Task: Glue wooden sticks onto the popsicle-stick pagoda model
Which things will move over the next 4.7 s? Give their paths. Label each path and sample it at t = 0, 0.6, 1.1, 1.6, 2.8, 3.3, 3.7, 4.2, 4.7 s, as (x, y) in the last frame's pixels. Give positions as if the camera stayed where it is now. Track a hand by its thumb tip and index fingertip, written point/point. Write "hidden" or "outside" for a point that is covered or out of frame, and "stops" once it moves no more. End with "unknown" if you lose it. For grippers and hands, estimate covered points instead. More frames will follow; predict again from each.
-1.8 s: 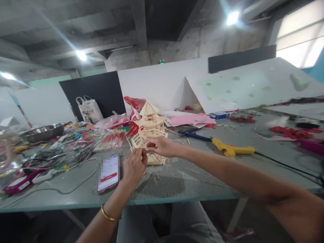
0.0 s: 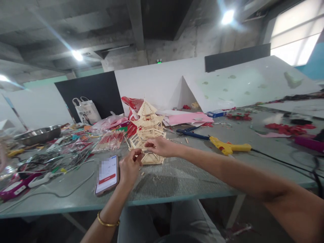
short thin wooden stick: (143, 149) (147, 176) (156, 185) (159, 178) (157, 162) (149, 151) (151, 147) (152, 147) (153, 147)
left hand: (143, 153)/(142, 152) (147, 179)/(143, 171) (157, 200)/(156, 186) (155, 181)/(151, 174) (153, 166)/(153, 167) (144, 151)/(147, 145) (149, 151)/(151, 144) (150, 151)/(153, 144) (153, 152)/(156, 148)
right hand: (149, 150)/(145, 149) (153, 181)/(150, 181) (166, 196)/(166, 203) (161, 175)/(167, 178) (158, 163)/(158, 168) (157, 154)/(155, 157) (156, 152)/(154, 155) (157, 152)/(155, 156) (156, 152)/(153, 154)

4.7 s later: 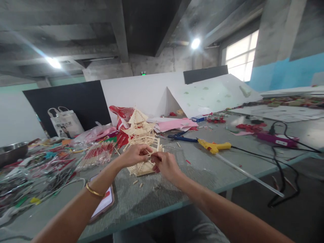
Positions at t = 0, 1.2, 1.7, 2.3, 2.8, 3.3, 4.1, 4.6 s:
right hand: (153, 159)/(150, 161) (153, 159)/(154, 159) (155, 159)/(151, 159) (154, 161)/(150, 158) (154, 165)/(149, 158) (153, 166)/(149, 159) stops

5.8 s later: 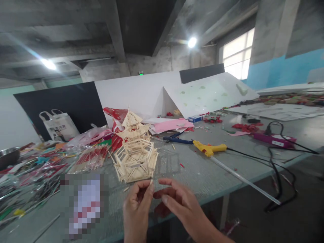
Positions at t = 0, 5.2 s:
left hand: (152, 185)/(151, 185) (148, 182)/(146, 182)

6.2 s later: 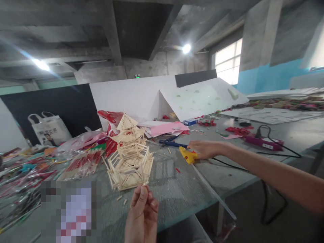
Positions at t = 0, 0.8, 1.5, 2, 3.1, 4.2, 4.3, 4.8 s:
short thin wooden stick: (145, 184) (148, 189) (137, 173) (130, 171) (133, 167) stops
left hand: (145, 186)/(143, 188) (149, 196)/(150, 196) (111, 182)/(109, 174) (122, 176)/(123, 166) (128, 173)/(131, 169) stops
right hand: (192, 147)/(191, 146) (149, 191)/(149, 193) (141, 177)/(139, 178) (138, 172)/(136, 175) (140, 168)/(137, 173) stops

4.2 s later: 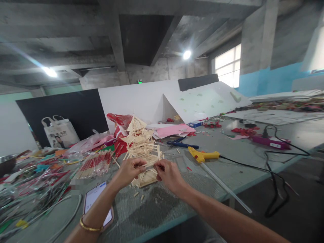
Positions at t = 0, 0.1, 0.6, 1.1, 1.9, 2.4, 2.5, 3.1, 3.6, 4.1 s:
right hand: (157, 167)/(153, 171) (156, 167)/(153, 171) (156, 166)/(153, 170) (156, 167)/(152, 171) (156, 168)/(153, 174) (156, 169)/(155, 175) (156, 169)/(156, 176) (158, 171)/(157, 177) stops

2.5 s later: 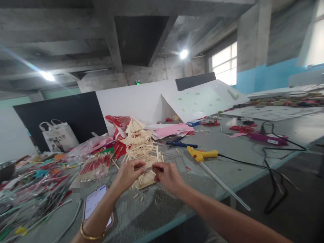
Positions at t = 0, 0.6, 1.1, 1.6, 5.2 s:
left hand: (146, 168)/(147, 167) (146, 168)/(147, 167) (147, 168)/(147, 167) (147, 168)/(148, 167) (130, 199)/(130, 204)

